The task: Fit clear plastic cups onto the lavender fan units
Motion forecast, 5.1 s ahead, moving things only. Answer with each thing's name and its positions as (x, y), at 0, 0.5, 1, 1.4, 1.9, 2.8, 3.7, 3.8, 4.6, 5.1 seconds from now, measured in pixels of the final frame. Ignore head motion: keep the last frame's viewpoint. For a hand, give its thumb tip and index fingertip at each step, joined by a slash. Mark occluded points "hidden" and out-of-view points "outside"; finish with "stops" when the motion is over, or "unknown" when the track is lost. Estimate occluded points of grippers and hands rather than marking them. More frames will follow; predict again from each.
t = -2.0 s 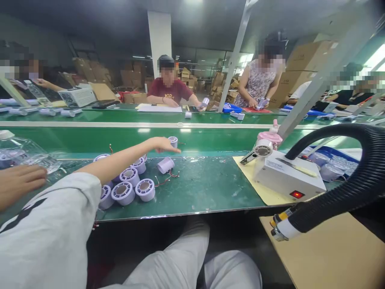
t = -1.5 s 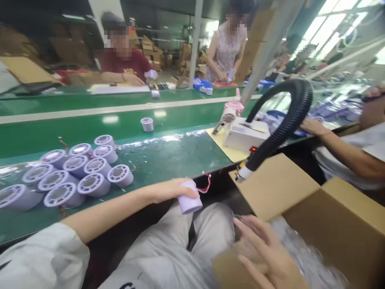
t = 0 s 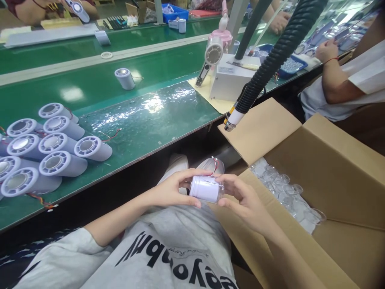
lavender fan unit: (205, 189) (205, 192) (205, 193) (205, 190) (217, 153) (213, 160) hidden hidden (128, 77) (128, 77)
lavender fan unit: (93, 149) (93, 149) (93, 149) (93, 149) (93, 149) (93, 149) (93, 149) (93, 149) (105, 147) (194, 181)
clear plastic cup: (214, 190) (212, 193) (212, 194) (212, 192) (219, 156) (214, 161) hidden hidden (129, 80) (129, 80)
left hand: (202, 209)/(212, 173) (201, 213)/(213, 174) (197, 214)/(214, 178) (202, 209)/(211, 178) (215, 160)/(216, 125) (209, 169)/(222, 144) unknown
right hand: (217, 199)/(214, 181) (221, 188)/(215, 182) (221, 175)/(209, 194) (228, 181)/(205, 191) (220, 166)/(230, 152) (231, 161)/(223, 148) unknown

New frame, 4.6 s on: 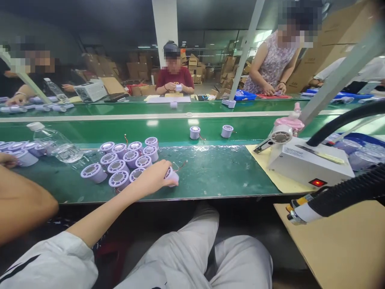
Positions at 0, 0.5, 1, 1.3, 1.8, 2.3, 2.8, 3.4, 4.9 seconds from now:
lavender fan unit: (170, 177) (241, 265) (254, 271) (253, 271) (257, 283) (256, 285) (255, 288) outside (263, 278)
clear plastic cup: hidden (261, 277) (264, 281) (263, 284) outside outside outside outside hidden
left hand: (177, 181)/(173, 173) (251, 268)/(252, 265) outside/(262, 256) outside/(261, 254) outside/(268, 265) outside/(268, 268) outside/(268, 271) outside (265, 259)/(260, 263)

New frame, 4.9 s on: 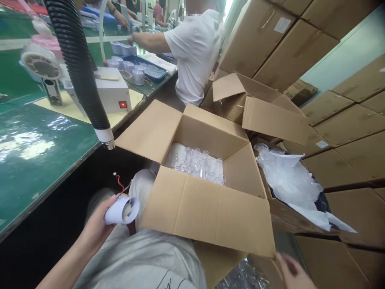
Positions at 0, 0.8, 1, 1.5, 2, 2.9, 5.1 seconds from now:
lavender fan unit: (122, 210) (93, 225) (103, 227) (107, 225) (108, 225) (113, 233) hidden
clear plastic cup: hidden (182, 162) (129, 193) (122, 215) (123, 216) (121, 227) hidden
left hand: (119, 197)/(126, 199) (89, 205)/(104, 206) (101, 212)/(111, 211) (109, 249)/(110, 208) (94, 260)/(97, 207) (90, 279)/(92, 222) unknown

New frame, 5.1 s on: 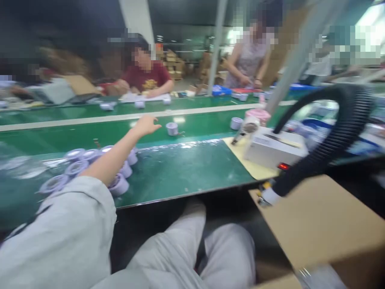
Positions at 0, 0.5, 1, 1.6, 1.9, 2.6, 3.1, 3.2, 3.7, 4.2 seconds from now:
lavender fan unit: hidden (112, 146) (181, 189) (214, 231) (208, 257) (208, 256) (210, 255) (208, 253) (210, 248) (209, 252)
clear plastic cup: hidden hidden (248, 267) (242, 264) (236, 260) (232, 260) (231, 262) (231, 263) (233, 256) (232, 262)
left hand: (159, 126)/(155, 124) (134, 149)/(130, 144) (184, 174)/(188, 187) (213, 223)/(218, 228) (218, 247)/(220, 250) (217, 258)/(220, 258) (218, 252)/(224, 260) (219, 254)/(224, 258) (220, 249)/(224, 247) (218, 256)/(222, 255)

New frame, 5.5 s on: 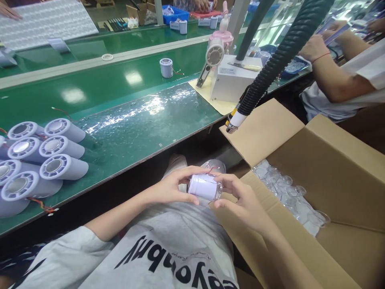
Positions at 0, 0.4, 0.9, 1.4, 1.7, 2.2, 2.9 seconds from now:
right hand: (213, 201)/(213, 180) (217, 196)/(215, 180) (219, 183)/(212, 184) (219, 175)/(204, 198) (222, 175)/(199, 194) (217, 205)/(214, 178) (224, 205)/(216, 174)

